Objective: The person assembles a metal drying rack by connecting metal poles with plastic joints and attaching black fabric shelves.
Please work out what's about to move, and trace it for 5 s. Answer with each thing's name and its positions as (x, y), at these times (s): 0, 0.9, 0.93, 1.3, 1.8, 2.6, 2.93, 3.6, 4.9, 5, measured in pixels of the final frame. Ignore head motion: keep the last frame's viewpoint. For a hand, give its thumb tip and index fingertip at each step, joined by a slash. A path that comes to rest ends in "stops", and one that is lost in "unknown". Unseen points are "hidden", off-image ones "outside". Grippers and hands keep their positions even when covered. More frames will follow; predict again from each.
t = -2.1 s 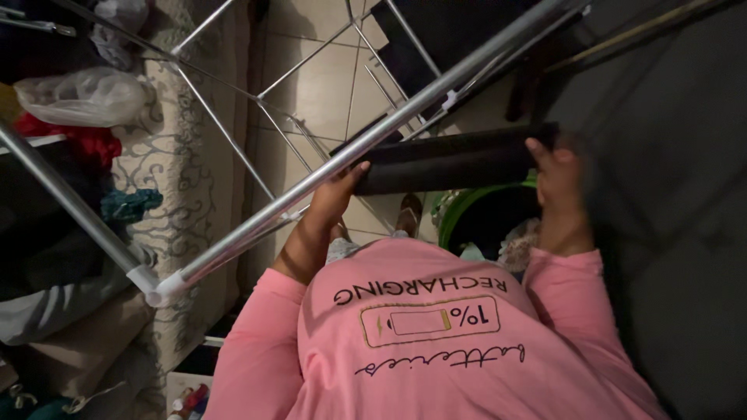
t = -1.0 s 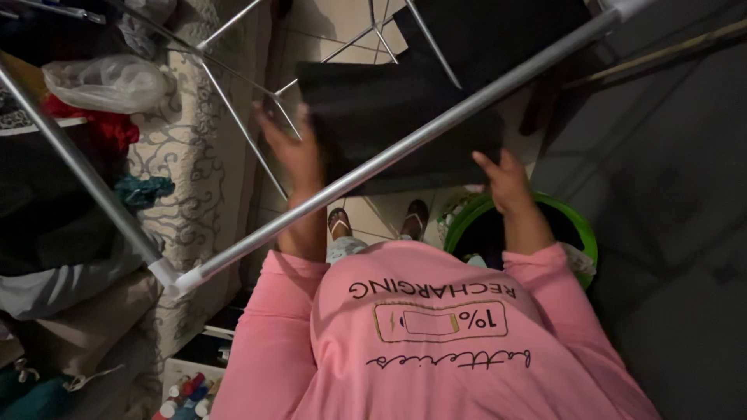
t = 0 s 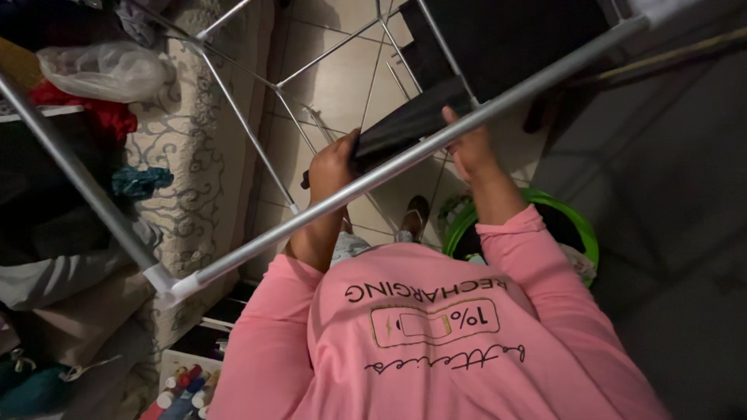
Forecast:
black fabric shelf panel: (399, 128) (427, 82) (430, 81) (429, 75) (403, 86) (388, 71) (381, 70) (381, 75) (377, 58) (378, 61)
left hand: (353, 157)/(358, 129) (387, 169)/(391, 133) (388, 169)/(388, 132) (397, 165)/(394, 148) (416, 139)/(394, 146) (400, 123)/(400, 129) (395, 119)/(398, 122) (403, 127)/(407, 127) (406, 127)/(404, 137) (409, 134)/(404, 143)
right hand: (445, 114)/(448, 113) (415, 137)/(440, 149) (421, 135)/(442, 149) (469, 115)/(471, 105) (447, 119)/(460, 126) (419, 139)/(417, 127) (407, 149)/(400, 143) (403, 154)/(396, 148) (356, 159)/(348, 160) (357, 163)/(353, 164)

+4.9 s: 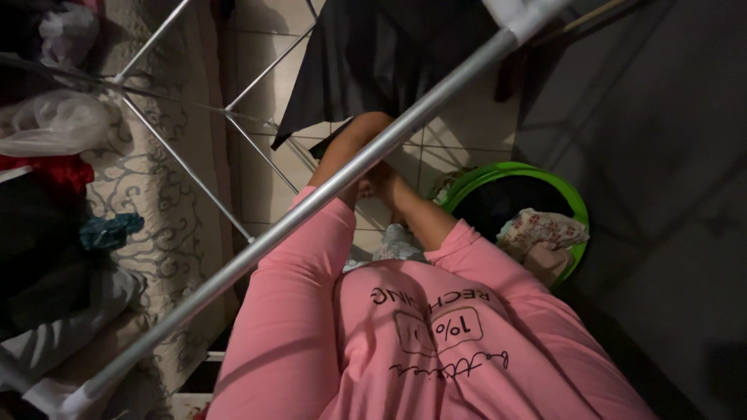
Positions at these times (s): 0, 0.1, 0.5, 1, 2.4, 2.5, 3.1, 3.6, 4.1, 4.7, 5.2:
black fabric shelf panel: (356, 68) (358, 69) (359, 81) (369, 72) (377, 106) (379, 105) (371, 111) (368, 113) (381, 123) (364, 150) (368, 157)
left hand: (395, 125)/(397, 135) (400, 130)/(398, 141) (402, 146)/(394, 157) (401, 153)/(405, 158) (407, 167)/(400, 178) (407, 173)/(402, 181) (397, 165)/(396, 177) (376, 180)/(368, 186) (373, 175)/(366, 178) (327, 189)/(317, 183) (311, 248)/(311, 248)
right hand: (357, 168)/(351, 171) (359, 171)/(356, 173) (373, 179)/(361, 184) (369, 172)/(365, 172) (424, 144)/(437, 130) (424, 136)/(438, 125) (419, 156)/(426, 156) (412, 154)/(408, 164) (374, 187)/(370, 185) (404, 143)/(410, 157) (392, 147)/(391, 153)

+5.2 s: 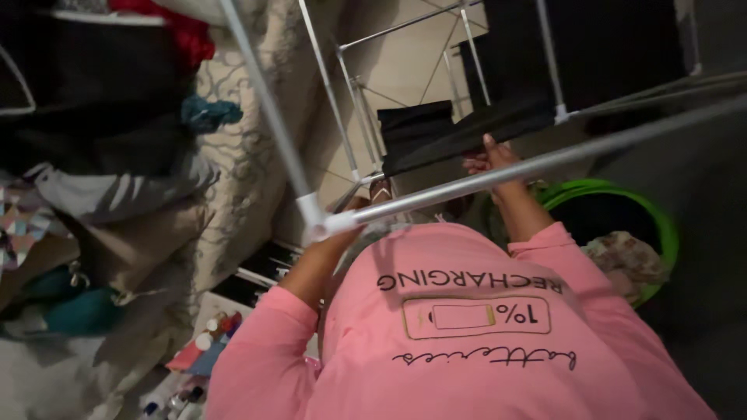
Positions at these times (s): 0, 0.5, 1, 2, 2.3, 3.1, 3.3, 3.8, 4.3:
black fabric shelf panel: (461, 140) (430, 150) (462, 166) (465, 169) (467, 168) (433, 178) (433, 174) (427, 179) (422, 183)
left hand: (375, 206)/(372, 207) (360, 194)/(361, 181) (377, 210)/(373, 194) (449, 155)/(427, 168) (482, 137)/(477, 128) (534, 170)/(521, 166) (537, 173)/(520, 172) (531, 173)/(518, 169) (529, 174)/(513, 172)
right hand: (488, 138)/(481, 144) (448, 152)/(440, 166) (537, 146)/(537, 147) (510, 176)/(513, 163) (501, 176)/(501, 161) (597, 133)/(586, 137) stops

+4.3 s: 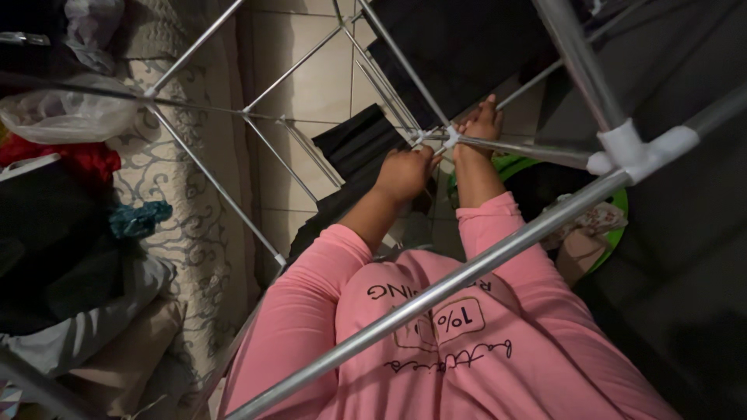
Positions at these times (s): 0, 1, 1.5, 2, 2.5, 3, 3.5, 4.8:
left hand: (439, 160)/(425, 162) (439, 162)/(425, 165) (437, 165)/(426, 164) (438, 163)/(424, 166) (438, 163)/(424, 165) (433, 168)/(423, 169) (431, 166)/(420, 167) (404, 184)/(384, 150)
right hand: (495, 96)/(482, 105) (497, 102)/(486, 110) (494, 105)/(484, 112) (491, 107)/(482, 115) (492, 108)/(483, 116) (491, 106)/(480, 115) (489, 104)/(479, 113) (523, 83)/(507, 90)

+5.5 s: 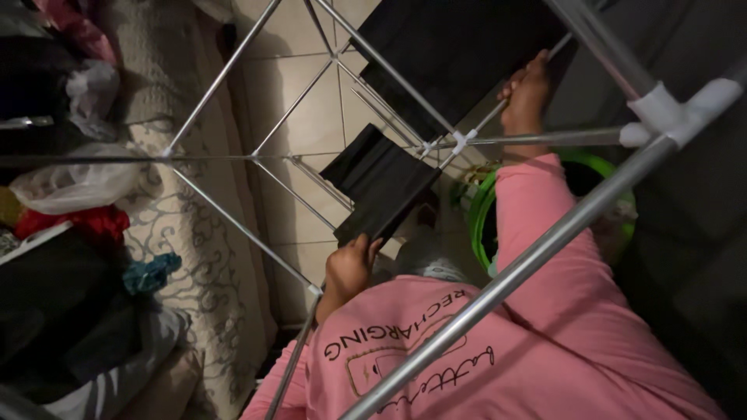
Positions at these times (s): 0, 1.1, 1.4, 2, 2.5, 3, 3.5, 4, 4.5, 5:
black fabric shelf panel: (388, 204) (388, 200) (375, 211) (380, 189) (362, 203) (395, 193) (406, 154) (388, 189) (400, 222) (386, 211)
metal rack frame with white joints: (414, 138) (402, 142) (405, 138) (378, 114) (341, 116) (352, 105) (314, 85) (348, 133) (372, 157) (370, 149)
left hand: (378, 242)/(364, 249) (374, 233)/(357, 233) (358, 288)/(349, 255) (292, 253)/(304, 242) (312, 308)/(290, 283) (318, 314)/(278, 264) (333, 320)/(304, 317) (332, 323)/(323, 309) (329, 317)/(319, 306) (353, 293)/(344, 292)
right hand: (546, 52)/(527, 70) (533, 71)/(518, 79) (532, 59)/(524, 69) (545, 43)/(524, 53) (513, 3)/(505, 2) (493, 1)/(486, 7) outside outside/(481, 6) (529, 75)/(511, 77) (407, 185)/(420, 176)

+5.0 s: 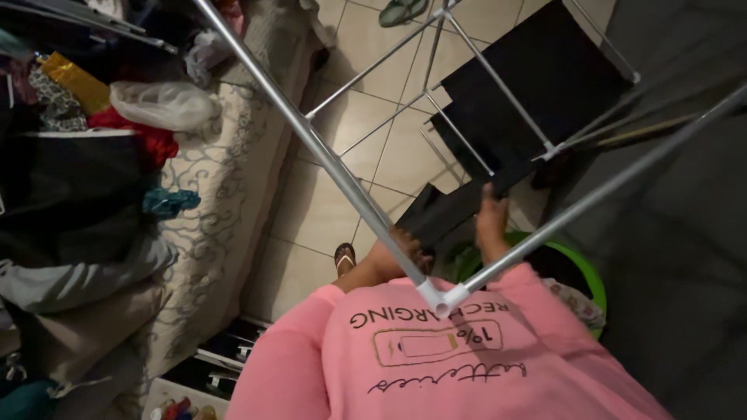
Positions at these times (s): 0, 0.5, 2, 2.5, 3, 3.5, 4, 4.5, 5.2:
black fabric shelf panel: (467, 204) (451, 225) (471, 197) (501, 212) (480, 188) (367, 143) stops
metal rack frame with white joints: (467, 152) (454, 169) (461, 212) (513, 223) (487, 217) (439, 167) stops
left hand: (422, 263)/(413, 260) (359, 223)/(350, 201) (360, 273)/(368, 267) (460, 278)/(468, 266) (448, 288)/(455, 269) (346, 236)/(348, 234) (264, 200)/(266, 199) (226, 174)/(229, 173) (224, 128)/(227, 128)
right hand: (490, 189)/(497, 191) (462, 234)/(474, 224) (519, 253)/(538, 252) (467, 279)/(472, 265) (447, 306)/(445, 302) (393, 267)/(398, 263) (325, 190)/(324, 192) (299, 148)/(304, 143) (264, 58)/(266, 57)

